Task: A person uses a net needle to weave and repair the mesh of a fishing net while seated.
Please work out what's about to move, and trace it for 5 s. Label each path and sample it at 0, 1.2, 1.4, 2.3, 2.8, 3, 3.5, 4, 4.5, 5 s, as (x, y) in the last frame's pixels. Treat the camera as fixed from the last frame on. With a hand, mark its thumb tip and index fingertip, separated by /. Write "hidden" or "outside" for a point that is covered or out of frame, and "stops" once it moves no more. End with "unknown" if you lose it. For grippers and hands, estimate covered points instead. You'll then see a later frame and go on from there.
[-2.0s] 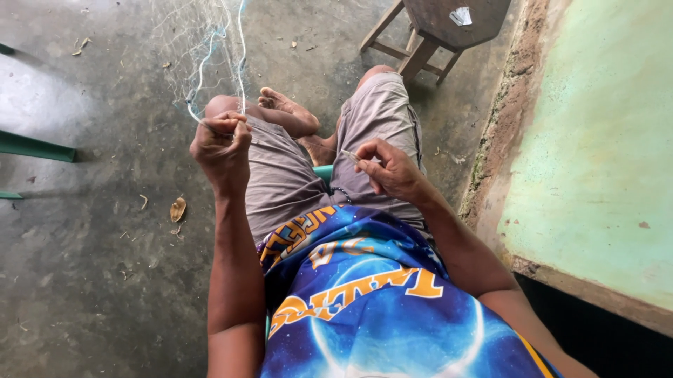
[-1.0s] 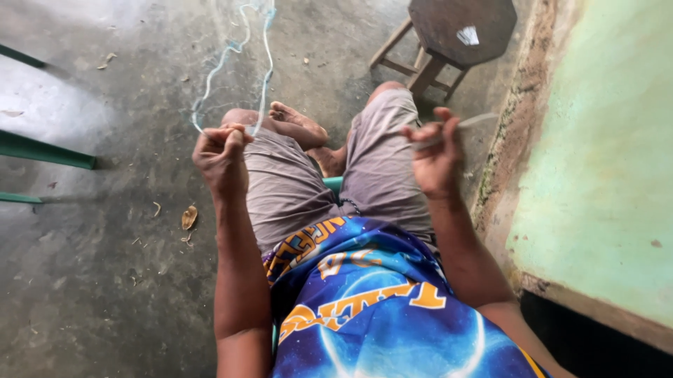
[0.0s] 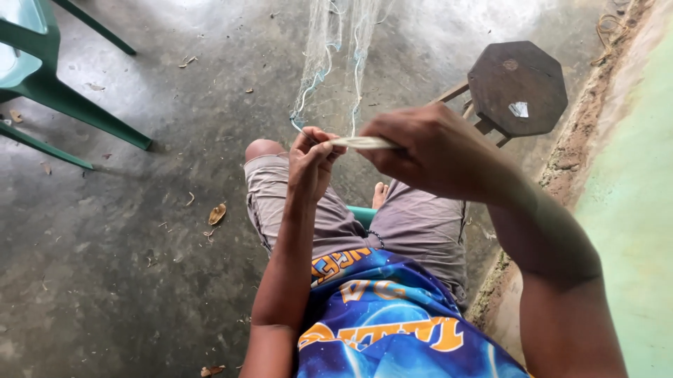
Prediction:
white mesh fishing net with rope edge: (334, 63) (338, 60) (342, 60) (345, 54) (345, 52) (346, 48) (341, 52) (334, 64) (333, 72) (334, 76)
white net needle: (365, 143) (348, 124) (367, 144) (368, 142) (367, 140) (367, 134) (359, 137) (412, 142) (375, 151) (358, 147)
left hand: (331, 142)/(323, 137) (333, 147)/(320, 147) (335, 145)/(322, 144) (348, 145)/(330, 145) (347, 142)/(329, 146) (350, 138)/(330, 144) (349, 146)/(328, 148) (346, 147)/(325, 151) stops
right hand: (367, 153)/(368, 152) (358, 129)/(356, 120) (377, 152)/(377, 140) (362, 146)/(365, 137) (360, 144)/(363, 134) (359, 141)/(363, 131) (356, 145)/(359, 133) (416, 146)/(403, 140) (385, 156)/(379, 151) (364, 159)/(359, 146)

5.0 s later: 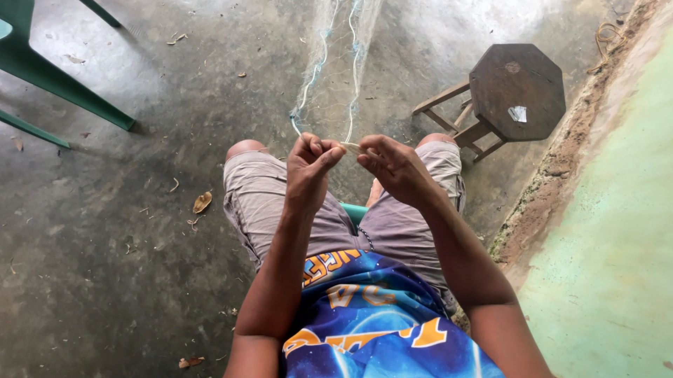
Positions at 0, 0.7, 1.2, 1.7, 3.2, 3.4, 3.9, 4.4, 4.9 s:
white mesh fishing net with rope edge: (334, 68) (344, 53) (333, 63) (330, 72) (365, 53) (366, 57) (372, 61) (391, 54) (415, 23)
white net needle: (355, 146) (340, 144) (414, 186) (350, 257) (511, 243) (522, 235) (507, 225) (483, 209) (443, 202)
left hand: (340, 149)/(316, 150) (353, 154)/(330, 153) (342, 143)/(320, 145) (333, 148)/(311, 149) (372, 147)/(357, 134) (378, 148)/(357, 135) (375, 148)/(359, 135) (384, 154)/(371, 137) (360, 150)/(331, 147)
right hand: (361, 159)/(357, 145) (323, 161)/(343, 127) (398, 177)/(393, 164) (341, 260)/(334, 249) (478, 257)/(461, 263) (486, 248)/(476, 258) (476, 234)/(465, 235) (461, 216)/(452, 216) (434, 209)/(434, 194)

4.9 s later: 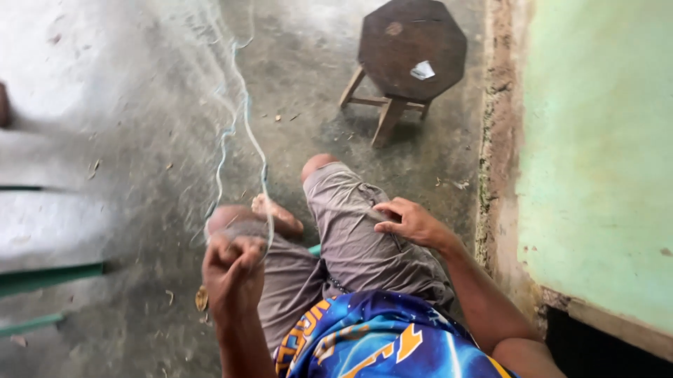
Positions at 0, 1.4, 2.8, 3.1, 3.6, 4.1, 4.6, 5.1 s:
white mesh fishing net with rope edge: (231, 110) (247, 97) (215, 163) (218, 165) (219, 166) (215, 164) (213, 146) (216, 131)
small razor blade: (420, 71) (400, 95) (281, 242) (277, 245) (274, 249) (273, 249) (394, 137) (394, 59)
left hand: (250, 258)/(226, 266) (269, 230)/(249, 246) (282, 240)/(258, 240) (284, 236)/(259, 236) (284, 235)/(260, 236) (280, 237)/(258, 241) (247, 245)/(239, 243) (213, 249)/(228, 238)
right hand: (377, 229)/(373, 210) (402, 96)/(402, 96) (287, 246)/(287, 240) (283, 248)/(284, 241) (281, 250)/(282, 244) (281, 248)/(282, 242) (397, 136)/(398, 132) (407, 70)/(411, 72)

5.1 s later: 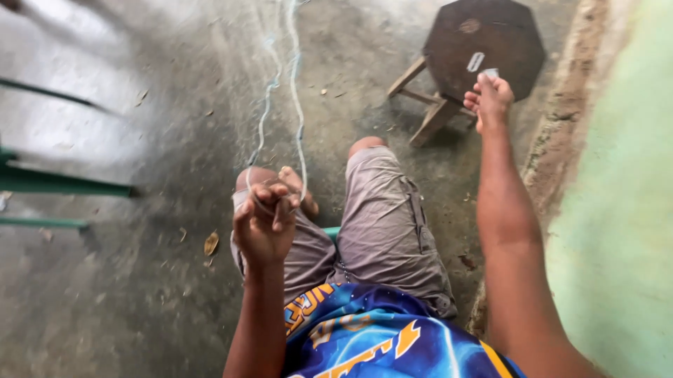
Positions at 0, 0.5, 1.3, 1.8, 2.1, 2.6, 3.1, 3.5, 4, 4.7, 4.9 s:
white mesh fishing net with rope edge: (280, 89) (264, 107) (212, 114) (224, 131) (212, 140) (196, 141) (199, 148) (231, 147) (213, 142) (206, 153) (221, 144)
white net needle: hidden (425, 217) (480, 227) outside outside outside outside outside (496, 279) (461, 222) (308, 223)
left hand: (248, 205)/(264, 198) (243, 210)/(258, 206) (218, 215)/(225, 208) (235, 226)/(240, 222) (230, 240)/(227, 225) (236, 255)/(236, 234) (267, 265)/(259, 256) (281, 234)/(275, 237) (232, 229)/(228, 229) (257, 247)/(255, 245) (276, 242)/(272, 238)
right hand: (481, 73)/(485, 77) (422, 210)/(404, 207) (487, 214)/(479, 198) outside outside outside outside outside (494, 280)/(493, 246) (475, 228)/(440, 188) (313, 233)/(303, 214)

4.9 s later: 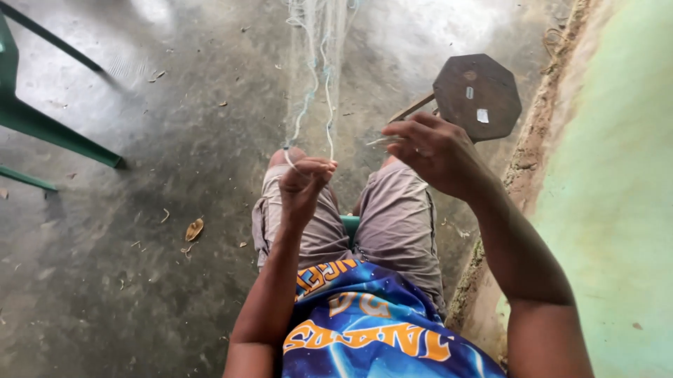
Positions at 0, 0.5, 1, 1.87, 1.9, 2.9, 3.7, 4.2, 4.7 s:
white mesh fishing net with rope edge: (313, 76) (319, 78) (318, 76) (305, 91) (304, 92) (315, 85) (324, 78) (309, 88) (303, 95)
white net needle: (384, 140) (348, 135) (343, 157) (392, 235) (396, 239) (334, 176) (301, 207) (371, 193) (379, 213)
left hand: (332, 172)/(329, 169) (346, 176)/(342, 171) (343, 180)/(339, 177) (312, 179)/(303, 178) (312, 180)/(303, 179) (313, 204)/(320, 201) (325, 197)/(329, 184) (315, 181)/(319, 181) (319, 187)/(305, 176)
right hand: (387, 149)/(381, 133) (358, 137)/(362, 132) (343, 162)/(343, 152) (387, 238)/(380, 228) (387, 247)/(379, 238) (342, 180)/(344, 168) (308, 208)/(313, 194) (369, 208)/(364, 194) (358, 223)/(353, 221)

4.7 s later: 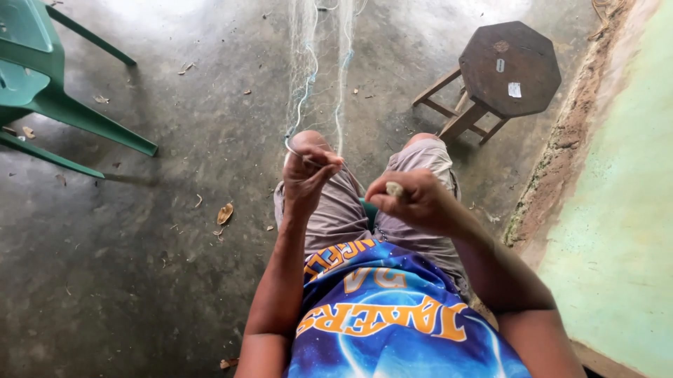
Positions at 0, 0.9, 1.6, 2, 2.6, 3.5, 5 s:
white mesh fishing net with rope edge: (318, 73) (317, 87) (316, 96) (315, 104) (316, 113) (311, 111) (314, 74)
white net needle: (394, 189) (332, 264) (319, 285) (322, 296) (321, 300) (319, 301) (310, 279)
left hand: (337, 167)/(323, 156) (320, 183)/(302, 170) (311, 198)/(298, 185) (315, 207)/(300, 194) (309, 213)/(297, 197) (309, 214)/(295, 200) (310, 175)/(309, 172)
right hand: (372, 200)/(368, 198) (323, 255)/(315, 255) (311, 276)/(315, 280) (314, 289)/(322, 291) (314, 290)/(321, 293) (318, 293)/(324, 294) (308, 267)/(319, 262)

